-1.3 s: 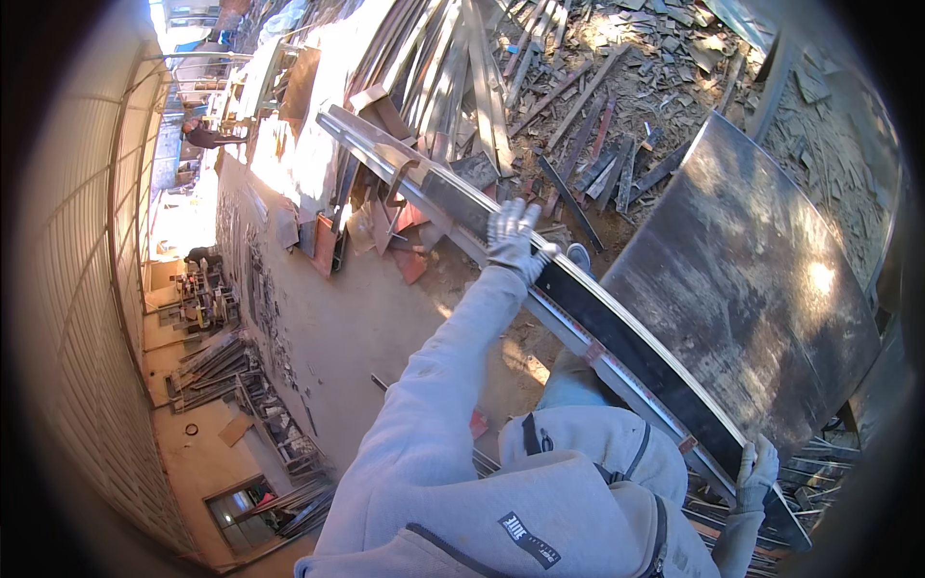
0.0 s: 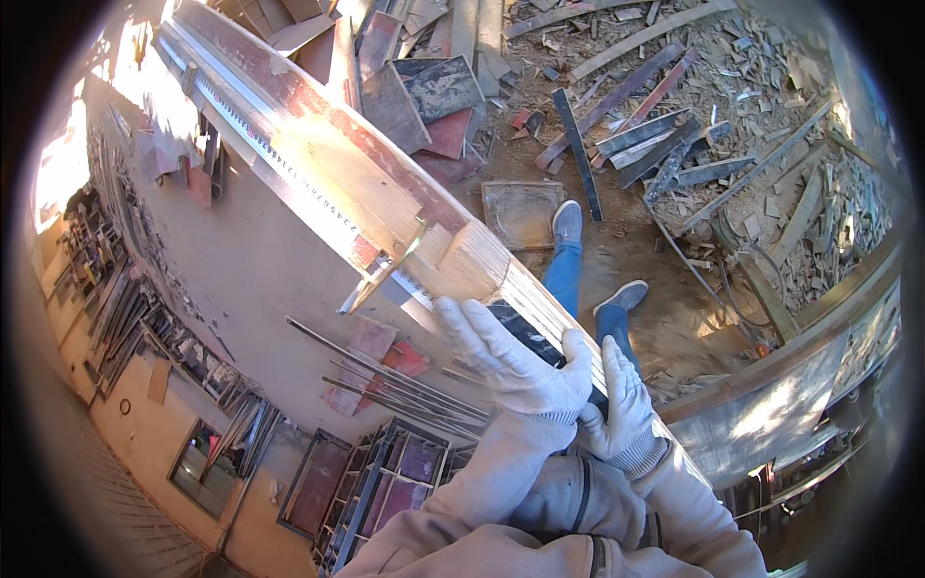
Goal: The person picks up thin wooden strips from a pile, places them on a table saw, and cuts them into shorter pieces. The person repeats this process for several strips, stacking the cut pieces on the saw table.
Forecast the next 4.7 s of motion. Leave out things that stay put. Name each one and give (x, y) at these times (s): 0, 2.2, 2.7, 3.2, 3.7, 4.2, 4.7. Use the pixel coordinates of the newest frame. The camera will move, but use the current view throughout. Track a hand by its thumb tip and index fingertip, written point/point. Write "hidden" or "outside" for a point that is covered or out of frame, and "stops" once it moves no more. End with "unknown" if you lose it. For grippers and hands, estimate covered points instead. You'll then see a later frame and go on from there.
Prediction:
stack of dark plywood strips: (556, 340) (629, 446) (642, 443) (662, 419) (713, 410) (750, 379) (770, 414)
sliding saw table with ruler fence: (788, 390) (788, 390) (788, 390) (788, 390) (788, 390) (788, 390) (832, 379)
right hand: (575, 409)/(613, 345) (741, 465)/(736, 469) (751, 464)/(748, 469) (763, 462)/(758, 468) (758, 445)/(751, 449) (771, 423)/(765, 420) (779, 412)/(772, 410)

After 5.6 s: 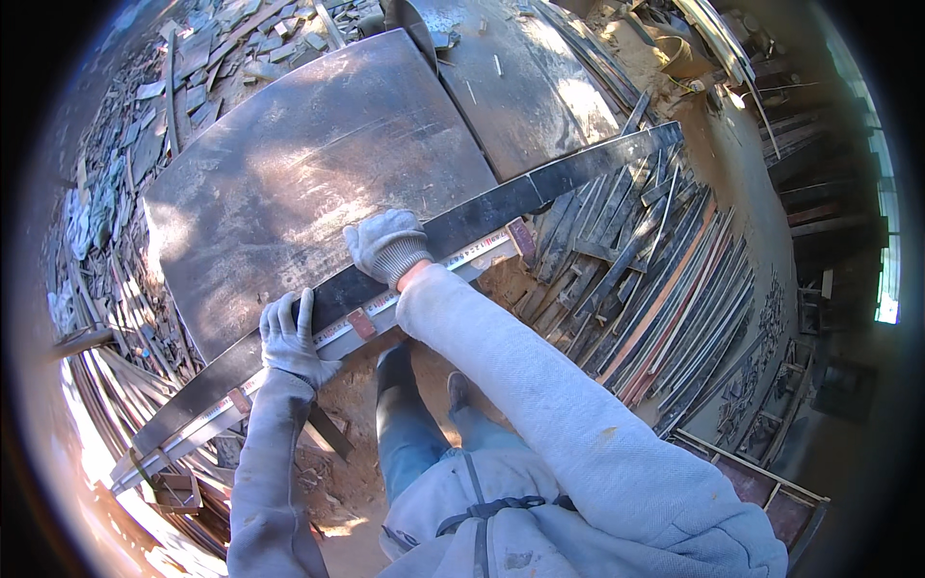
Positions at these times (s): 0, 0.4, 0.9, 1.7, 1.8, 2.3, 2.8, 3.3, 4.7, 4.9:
stack of dark plywood strips: (361, 283) (360, 274) (357, 270) (390, 244) (387, 246) (381, 231) (334, 280) (415, 429) (462, 470) (430, 491)
thin plywood offcut strip: hidden hidden hidden hidden hidden (602, 125) (602, 125) (602, 125) (699, 314) (693, 365)
sliding saw table with ruler fence: (311, 188) (308, 182) (302, 178) (308, 179) (308, 183) (311, 171) (310, 176) (408, 313) (439, 354) (428, 369)
left hand: (334, 356)/(308, 286) (335, 346)/(305, 287) (326, 337)/(300, 284) (327, 334)/(297, 283) (327, 333)/(297, 284) (317, 330)/(290, 273) (327, 337)/(299, 288) (424, 441)/(405, 421) (473, 484)/(455, 474) (453, 480)/(440, 471)
right hand: (348, 229)/(371, 238) (343, 228)/(367, 233) (338, 222)/(367, 226) (446, 255)/(435, 222) (446, 253)/(434, 221) (431, 239)/(422, 206) (438, 251)/(430, 218) (518, 390)/(507, 367) (689, 303)/(697, 294) (685, 351)/(691, 344)

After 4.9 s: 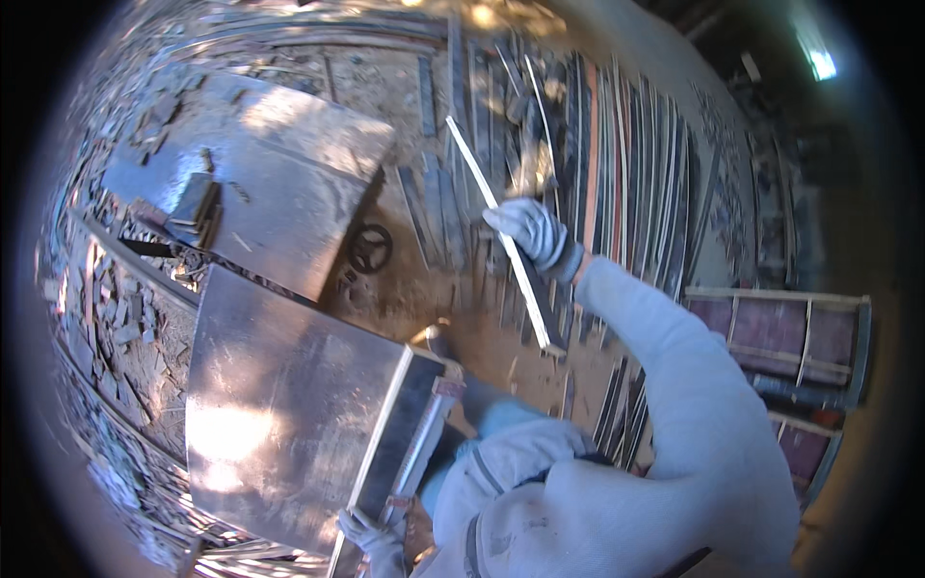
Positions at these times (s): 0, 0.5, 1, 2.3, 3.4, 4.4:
stack of dark plywood strips: (358, 527) (349, 489) (358, 500) (374, 502) (367, 515) hidden
thin plywood offcut strip: (509, 238) (600, 341) (554, 367) hidden hidden hidden
bunch of small plywood offcut blocks: (195, 207) (195, 207) (195, 207) (276, 191) (260, 192) (497, 352)
sliding saw table with ruler fence: (282, 419) (244, 412) (268, 407) (298, 397) (297, 408) (265, 425)
left hand: (390, 507)/(349, 506) (382, 513)/(330, 505) (396, 515)/(340, 502) (411, 512)/(360, 505) (413, 513)/(356, 504) (425, 287)/(443, 296)
right hand: (508, 227)/(485, 214) (592, 344)/(601, 328) (555, 319)/(560, 307) (294, 179)/(282, 191) (286, 196)/(299, 199) (485, 318)/(472, 326)

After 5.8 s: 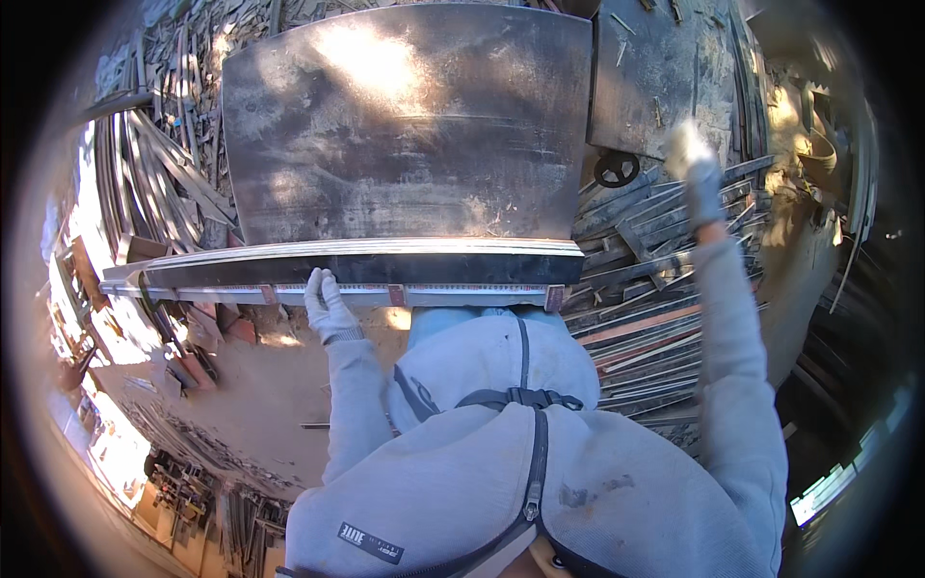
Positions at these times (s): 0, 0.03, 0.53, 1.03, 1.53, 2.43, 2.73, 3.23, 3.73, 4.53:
stack of dark plywood strips: (354, 264) (354, 265) (333, 208) (318, 194) (329, 261) (383, 201) (369, 161) (356, 138) (347, 126) (347, 126)
plain black plywood strip: hidden hidden hidden hidden hidden hidden hidden hidden (340, 202) (360, 204)
left hand: (328, 280)/(318, 271) (323, 279)/(312, 272) (282, 267)/(278, 268) (236, 254)/(251, 252) (202, 300)/(222, 259) (235, 232)/(271, 203) (212, 195)/(236, 171) (298, 190)/(278, 132) (382, 217)/(369, 170) (268, 197)/(302, 212)
right hand: (658, 128)/(649, 133) (643, 158)/(633, 163) (595, 184)/(589, 202) (605, 178)/(598, 186) (668, 343)/(669, 319) (697, 282)/(684, 279) (656, 187)/(653, 187) (611, 120)/(609, 137) (771, 228)/(763, 205) (678, 215)/(674, 203)

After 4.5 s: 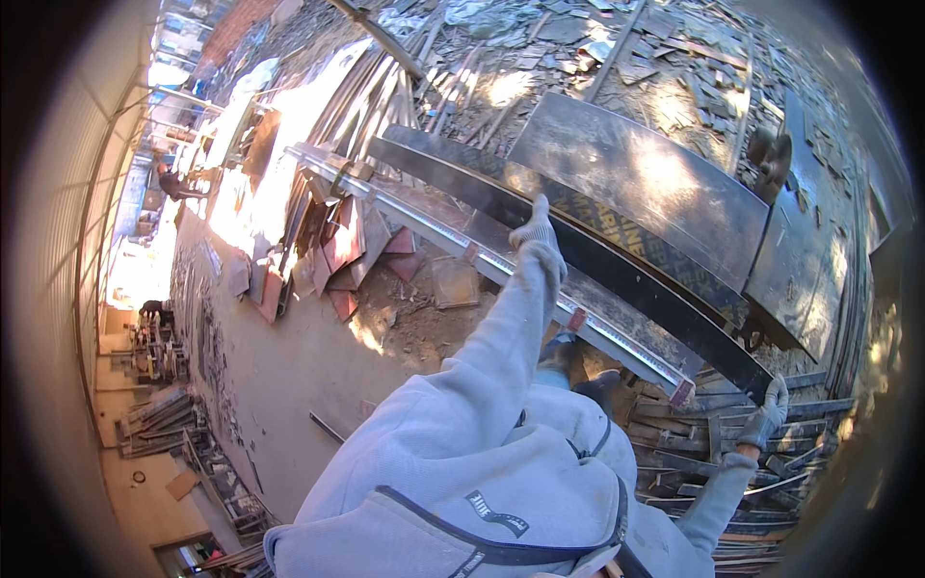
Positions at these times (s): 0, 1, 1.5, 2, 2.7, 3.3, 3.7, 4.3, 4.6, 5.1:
stack of dark plywood strips: (578, 208) (578, 208) (592, 204) (647, 169) (647, 169) (647, 169) (647, 169) (647, 169) (584, 238) (569, 224)
plain black plywood strip: (585, 253) (545, 271) (545, 260) (580, 220) (640, 136) (617, 162) (562, 226) (585, 212) (616, 183) (610, 177)
sliding saw table with ruler fence: (636, 217) (636, 217) (645, 196) (660, 175) (690, 107) (682, 127) (652, 177) (643, 224) stops
left hand: (536, 197)/(538, 231) (581, 335)/(613, 294) (588, 323)/(620, 283) (611, 270)/(645, 236) (660, 181)/(687, 148) (653, 206)/(681, 179) (626, 307)/(654, 252) (613, 241)/(632, 206) (632, 210)/(650, 171) (574, 267)/(597, 225)
right hand: (779, 379)/(777, 374) (700, 350)/(709, 349) (721, 274)/(730, 281) (665, 288)/(675, 273) (714, 201)/(719, 190) (696, 238)/(709, 221) (719, 313)/(728, 318) (759, 313)/(761, 314) (707, 314)/(735, 290) (709, 359)/(727, 318)

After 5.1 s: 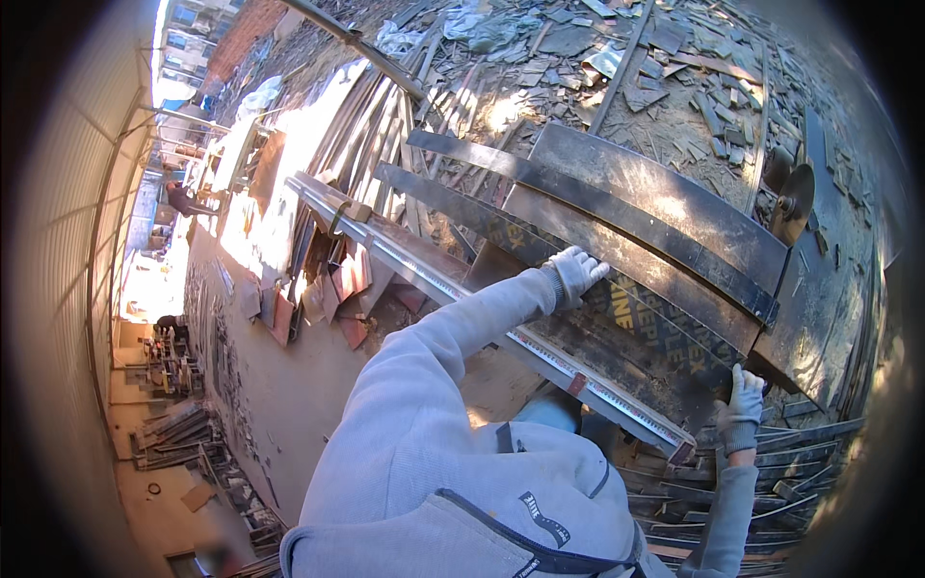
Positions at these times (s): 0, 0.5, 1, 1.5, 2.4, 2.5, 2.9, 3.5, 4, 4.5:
plain black plywood strip: (614, 210) (614, 210) (614, 210) (614, 210) (614, 210) (614, 210) (635, 215) (771, 102) stops
plywood strip with yellow lettering: (593, 289) (638, 209) (687, 370) (591, 327) (578, 335) (576, 332) (561, 329) (626, 259) (672, 165) (683, 145)
sliding saw table with ruler fence: (643, 253) (643, 253) (643, 253) (643, 253) (643, 253) (643, 253) (657, 258) (690, 204) (706, 129) (711, 115)
left hand: (579, 312)/(604, 266) (606, 141)/(565, 86) (612, 367)/(647, 332) (536, 318)/(545, 281) (560, 392)/(596, 331) (566, 406)/(614, 351) (577, 396)/(615, 356) (618, 314)/(658, 276) (667, 221)/(701, 184) (683, 197)/(707, 161)
right hand: (718, 404)/(738, 364) (644, 396)/(649, 396) (855, 477)/(857, 456) (786, 434)/(790, 446) (695, 428)/(696, 419) (698, 432)/(698, 423) (751, 310)/(760, 304) (691, 336)/(705, 319) (730, 250)/(732, 237) (743, 221)/(746, 214)

